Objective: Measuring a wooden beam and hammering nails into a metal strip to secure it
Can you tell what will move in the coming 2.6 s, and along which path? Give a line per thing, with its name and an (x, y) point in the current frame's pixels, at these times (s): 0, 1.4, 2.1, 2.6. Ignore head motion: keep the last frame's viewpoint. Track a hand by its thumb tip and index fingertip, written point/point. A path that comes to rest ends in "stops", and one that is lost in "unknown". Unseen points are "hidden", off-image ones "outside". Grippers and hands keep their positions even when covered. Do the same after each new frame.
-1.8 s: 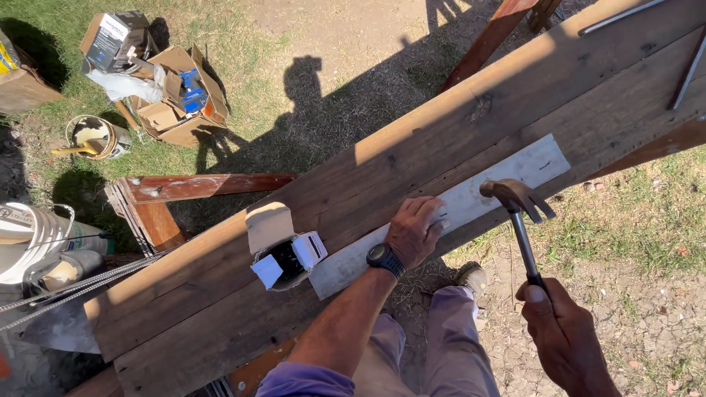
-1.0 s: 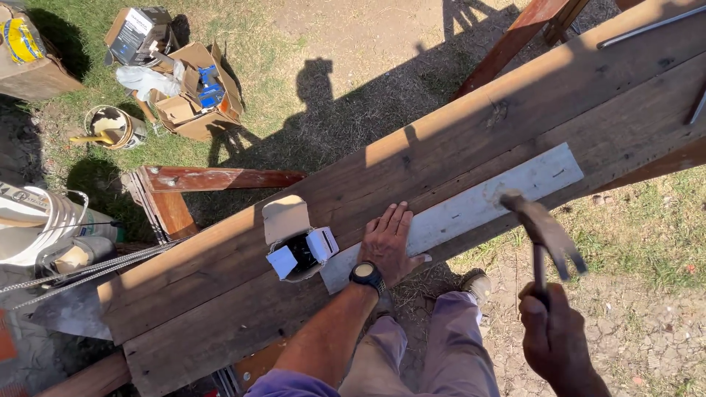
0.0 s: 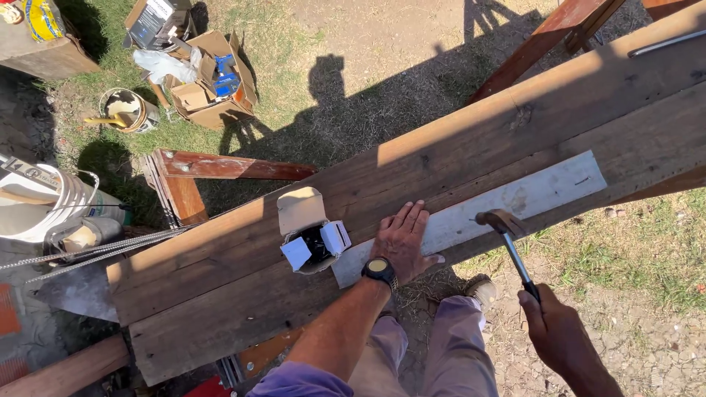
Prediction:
claw hammer with black grip: (516, 259) (502, 260) (661, 304) (651, 331)
right hand: (529, 292)/(530, 298) (524, 302)/(521, 304) (601, 310)/(584, 299) (600, 318)/(576, 321)

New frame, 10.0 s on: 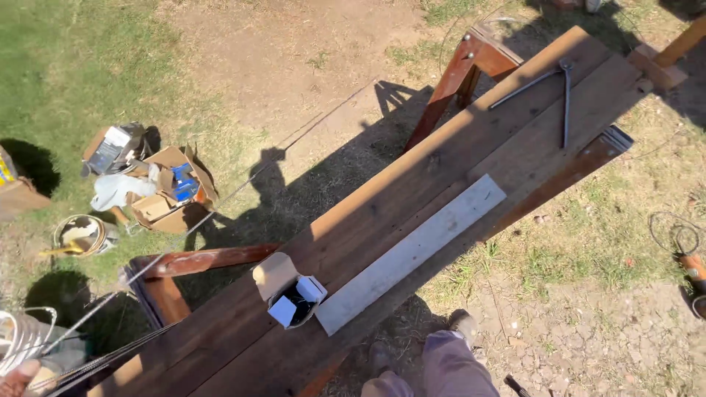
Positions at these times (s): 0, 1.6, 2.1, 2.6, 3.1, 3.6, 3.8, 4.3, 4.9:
claw hammer with black grip: hidden (535, 296) (518, 240) (521, 242) (527, 243) (551, 259) (564, 270) (563, 289) (537, 294)
long thin steel rod: hidden hidden hidden (408, 279) (446, 253) (533, 195) (564, 174) (518, 201) (495, 212)

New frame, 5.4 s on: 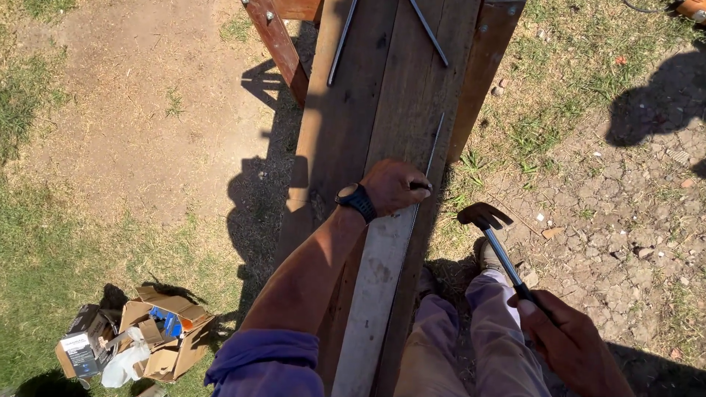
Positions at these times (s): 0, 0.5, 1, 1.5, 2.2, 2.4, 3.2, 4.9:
claw hammer with black grip: (505, 262) (457, 226) (468, 222) (466, 224) (460, 226) (487, 210) (502, 213) (525, 234)
left hand: (427, 193)/(428, 186) (424, 195)/(424, 189) (423, 197)/(427, 191) (423, 198)/(425, 192) (393, 253)/(355, 204) (407, 276)/(357, 227) (400, 273)/(356, 228) (404, 303)/(355, 263)
right hand: (523, 307)/(507, 310) (483, 264)/(472, 271) (486, 266)/(474, 266) (492, 265)/(480, 268) (490, 265)/(484, 275) (508, 256)/(493, 257) (511, 262)/(504, 262) (559, 270)/(556, 266)

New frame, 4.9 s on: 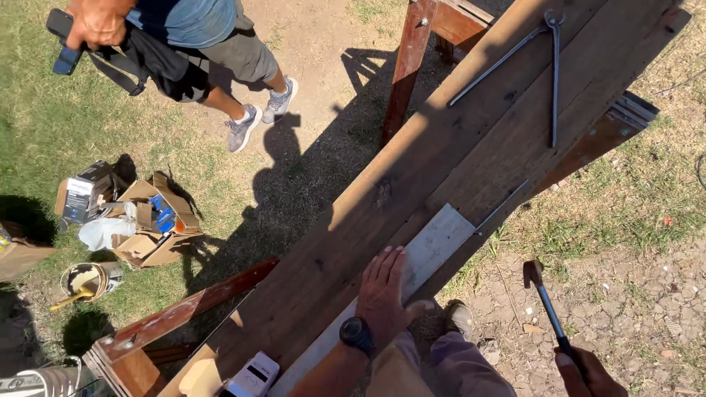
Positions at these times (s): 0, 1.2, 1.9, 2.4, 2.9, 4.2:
claw hammer with black grip: (550, 313) hidden (489, 172) stops
blue tape measure: hidden hidden hidden hidden outside (292, 320)
steel nail: hidden hidden hidden hidden outside (335, 389)
left hand: (432, 310)/(407, 257) outside outside outside outside outside

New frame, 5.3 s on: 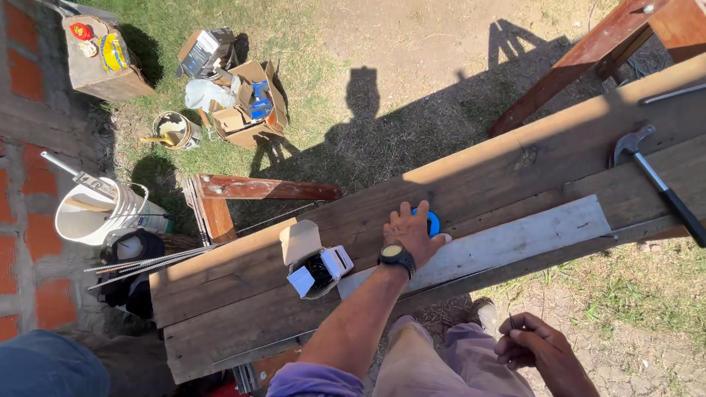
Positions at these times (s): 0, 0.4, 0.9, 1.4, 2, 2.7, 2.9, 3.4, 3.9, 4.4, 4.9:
blue tape measure: (430, 225) (448, 253) (488, 346) (508, 363) (462, 371) (417, 350) (419, 345) (408, 345) (409, 343) (410, 345) (404, 350)
steel nail: (511, 324) hidden hidden hidden hidden hidden hidden (640, 263) (630, 266) hidden hidden
left hand: (447, 239)/(423, 209) (453, 234)/(437, 224) (471, 311)/(487, 339) (497, 335)/(509, 331) (471, 355)/(467, 360) (415, 316)/(408, 319) (413, 315)/(406, 312) (411, 311)/(402, 314) (411, 308)/(401, 312) (412, 310)/(400, 316) (408, 317)/(398, 320)

